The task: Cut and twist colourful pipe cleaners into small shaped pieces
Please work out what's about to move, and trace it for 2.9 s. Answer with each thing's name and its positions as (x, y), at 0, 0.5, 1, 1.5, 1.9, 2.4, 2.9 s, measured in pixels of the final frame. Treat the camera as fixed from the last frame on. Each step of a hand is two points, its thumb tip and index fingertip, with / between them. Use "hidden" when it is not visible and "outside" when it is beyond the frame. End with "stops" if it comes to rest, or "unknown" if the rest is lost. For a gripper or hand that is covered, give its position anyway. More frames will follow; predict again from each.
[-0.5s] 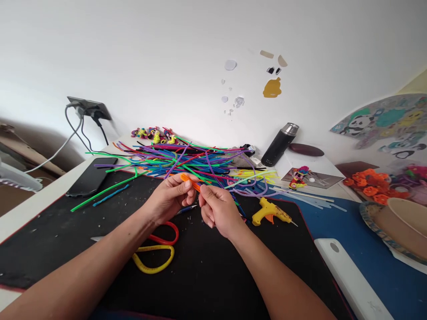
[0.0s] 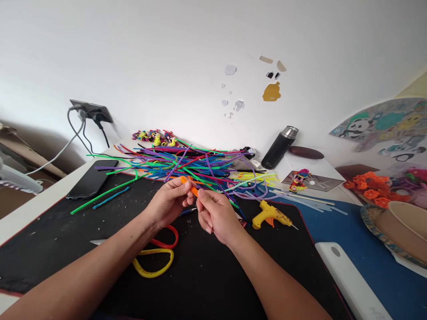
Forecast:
orange pipe cleaner piece: (189, 186) (192, 185) (190, 183) (193, 184) (195, 187) (194, 191) (190, 198)
left hand: (192, 184)/(194, 186) (199, 187)/(197, 190) (192, 180)/(192, 182) (197, 184)/(195, 187) (201, 191)/(199, 194) (206, 202)/(201, 205) (199, 218)/(193, 224)
right hand: (199, 187)/(201, 209) (200, 186)/(203, 207) (198, 190)/(201, 194) (200, 189)/(202, 191) (202, 187)/(205, 190) (199, 191)/(201, 194) (188, 205)/(196, 205)

